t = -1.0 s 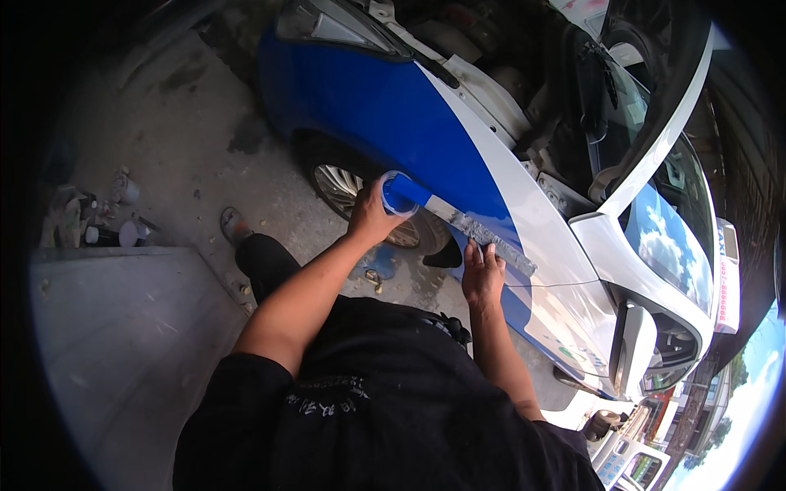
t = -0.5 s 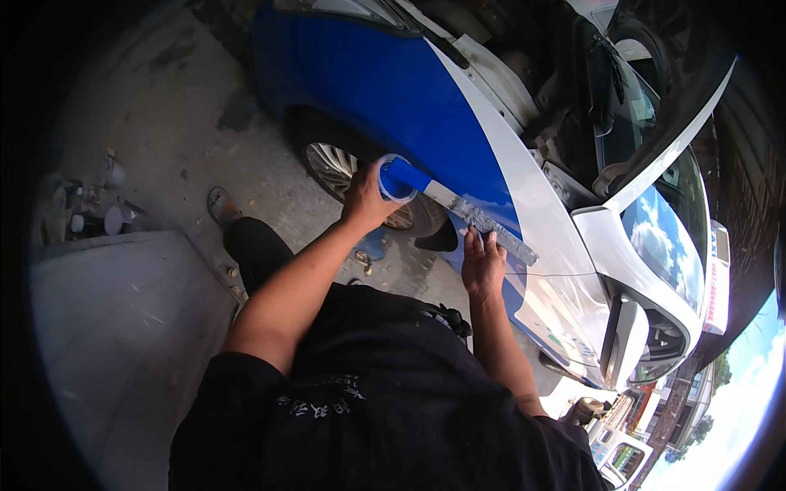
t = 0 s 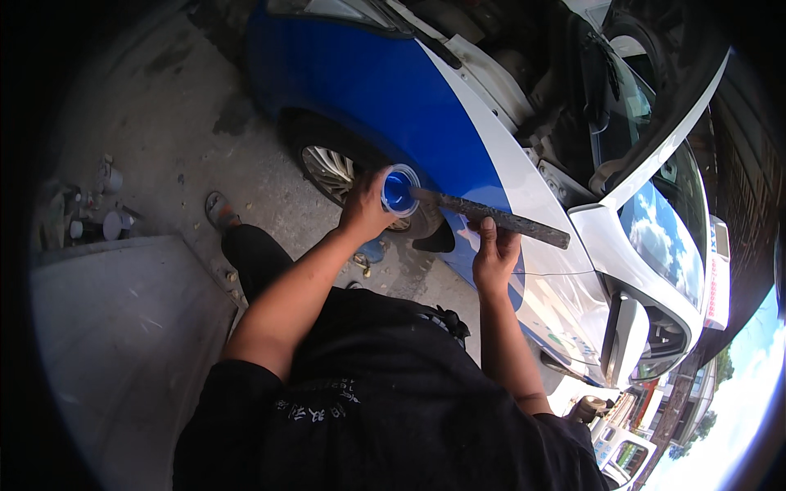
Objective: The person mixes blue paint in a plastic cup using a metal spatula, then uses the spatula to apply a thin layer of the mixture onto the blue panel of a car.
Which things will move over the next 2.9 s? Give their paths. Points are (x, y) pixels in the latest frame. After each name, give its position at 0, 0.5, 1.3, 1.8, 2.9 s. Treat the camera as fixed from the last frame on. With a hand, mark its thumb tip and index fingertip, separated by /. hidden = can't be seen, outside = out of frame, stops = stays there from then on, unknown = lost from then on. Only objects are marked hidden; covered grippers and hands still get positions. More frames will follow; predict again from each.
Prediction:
clear plastic cup of blue paint: (399, 191) (392, 188) (395, 180) (390, 189) (195, 20)
long metal spatula: (481, 214) (473, 207) (463, 208) (481, 200) outside
left hand: (403, 207)/(392, 166) (398, 206)/(384, 167) (404, 196)/(390, 161) (401, 207)/(386, 164) (210, 26)/(185, 11)
right hand: (485, 221)/(490, 211) (501, 218)/(500, 214) (496, 229)/(491, 230) (494, 209)/(494, 198) (407, 18)/(418, 10)

